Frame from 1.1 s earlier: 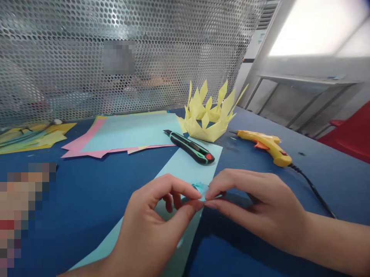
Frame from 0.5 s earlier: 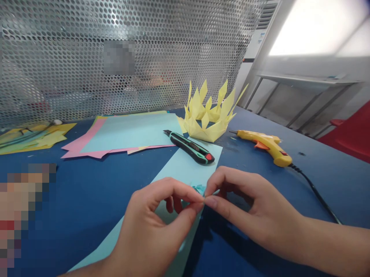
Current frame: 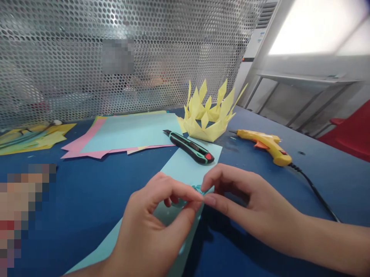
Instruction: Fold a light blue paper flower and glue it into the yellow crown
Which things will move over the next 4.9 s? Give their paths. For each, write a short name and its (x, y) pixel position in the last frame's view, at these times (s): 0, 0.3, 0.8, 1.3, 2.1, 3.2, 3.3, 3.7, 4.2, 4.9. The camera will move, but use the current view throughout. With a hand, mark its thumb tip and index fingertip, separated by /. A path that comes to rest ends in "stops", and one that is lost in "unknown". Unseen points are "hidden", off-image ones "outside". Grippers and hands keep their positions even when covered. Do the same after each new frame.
light blue folded paper flower: (197, 193) (197, 193) (197, 197) (199, 198) (200, 197) (199, 194) (199, 196) (197, 196) (202, 195) (205, 200)
left hand: (190, 201)/(204, 208) (192, 202)/(204, 208) (190, 204)/(204, 210) (195, 204)/(205, 210) (194, 196)/(201, 207) (199, 202)/(208, 207) (199, 204)/(207, 210) (192, 204)/(200, 216) (203, 201)/(205, 199) (208, 209)/(198, 206)
right hand: (202, 196)/(203, 198) (200, 194)/(204, 200) (204, 200)/(206, 204) (207, 199)/(212, 207) (200, 201)/(207, 207) (216, 196)/(213, 206) (214, 197)/(212, 207) (206, 197)/(208, 204) (216, 192)/(214, 206) (220, 195)/(221, 203)

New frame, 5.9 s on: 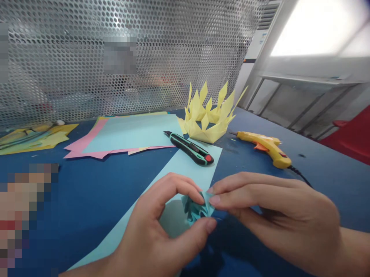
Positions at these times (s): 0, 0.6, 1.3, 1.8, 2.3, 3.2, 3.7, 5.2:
light blue folded paper flower: (198, 209) (196, 213) (198, 219) (200, 223) (199, 223) (216, 240) (223, 253) (197, 197)
left hand: (208, 215)/(205, 211) (207, 219)/(208, 214) (208, 225)/(211, 223) (213, 231)/(213, 225) (213, 234)/(215, 226) (210, 211)/(212, 225) (216, 226)/(222, 234) (210, 201)/(203, 199)
right hand: (222, 197)/(213, 212) (218, 206)/(208, 216) (225, 211)/(212, 216) (227, 214)/(225, 230) (230, 223)/(233, 246) (215, 210)/(225, 211) (217, 219)/(242, 213) (210, 193)/(208, 191)

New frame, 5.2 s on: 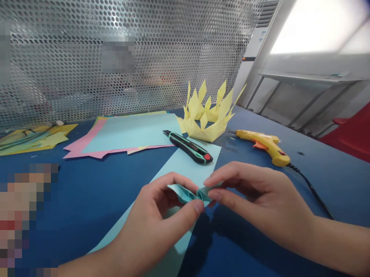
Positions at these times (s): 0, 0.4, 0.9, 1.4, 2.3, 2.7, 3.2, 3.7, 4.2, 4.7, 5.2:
light blue folded paper flower: (194, 195) (199, 206) (194, 209) (193, 212) (197, 207) (197, 206) (208, 220) (216, 219) (218, 226) (223, 238) (225, 244)
left hand: (207, 199)/(200, 198) (208, 200)/(202, 202) (195, 212)/(201, 201) (196, 220)/(201, 209) (201, 202)/(200, 198) (201, 202)/(197, 198) (203, 212)/(202, 211) (207, 209)/(210, 214) (198, 202)/(204, 216) (195, 209)/(207, 226) (196, 216)/(207, 228)
right hand: (207, 192)/(205, 190) (217, 200)/(211, 207) (200, 207)/(197, 206) (213, 210)/(208, 218) (213, 205)/(197, 205) (206, 204)/(200, 196) (216, 213)/(203, 210) (222, 206)/(210, 209) (223, 208)/(204, 208) (233, 222)/(208, 218) (217, 215)/(209, 215)

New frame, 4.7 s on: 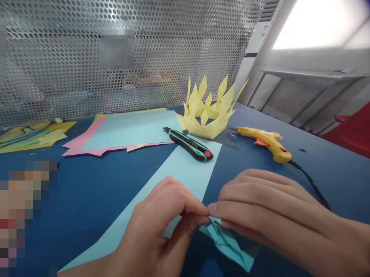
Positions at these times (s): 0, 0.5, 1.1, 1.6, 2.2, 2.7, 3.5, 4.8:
light blue folded paper flower: (228, 242) (231, 249) (232, 245) (220, 225) (209, 203) (202, 197) (203, 200) (200, 203)
left hand: (198, 210)/(210, 229) (198, 217)/(210, 231) (229, 221)/(217, 217) (222, 244)/(198, 179) (206, 218)/(201, 188) (196, 195)/(207, 190) (205, 215)/(211, 210) (201, 219)/(215, 232)
right hand: (239, 226)/(211, 220) (221, 217)/(212, 216) (225, 217)/(217, 222) (228, 202)/(220, 208) (231, 197)/(236, 207) (223, 195)/(215, 200) (232, 209)/(223, 222) (228, 211)/(223, 227)

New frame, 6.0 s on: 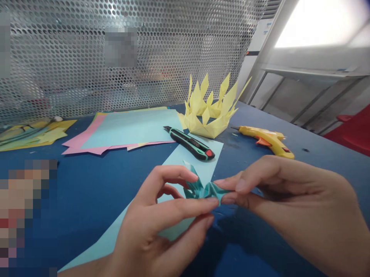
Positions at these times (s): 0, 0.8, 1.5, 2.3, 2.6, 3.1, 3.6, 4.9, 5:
light blue folded paper flower: (203, 192) (202, 192) (202, 191) (208, 190) (208, 195) (199, 202) (194, 188) (191, 161) (182, 157)
left hand: (197, 210)/(221, 207) (192, 202)/(212, 209) (197, 208)/(212, 204) (211, 221)/(231, 207) (223, 232)/(227, 224) (199, 212)/(206, 234) (201, 193)/(206, 180) (198, 169)/(183, 177) (194, 165)/(178, 173)
right hand: (225, 189)/(239, 200) (233, 196)/(237, 217) (233, 190)/(235, 212) (230, 203)/(252, 218) (232, 212)/(260, 230) (222, 216)/(276, 243) (211, 178)/(216, 180) (211, 152)/(212, 151) (233, 124)/(243, 128)

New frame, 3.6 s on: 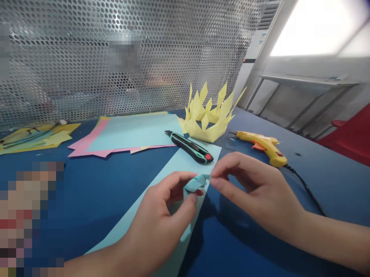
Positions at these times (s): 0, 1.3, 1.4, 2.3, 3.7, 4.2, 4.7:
light blue folded paper flower: (195, 187) (193, 163) (185, 160) (198, 170) (208, 188) stops
left hand: (201, 191)/(206, 180) (198, 170)/(185, 177) (195, 167)/(181, 174) (190, 163)/(183, 182) unknown
right hand: (210, 177)/(214, 180) (210, 155)/(211, 154) (229, 130)/(238, 134) (255, 133)/(261, 133) (207, 185)/(212, 190) stops

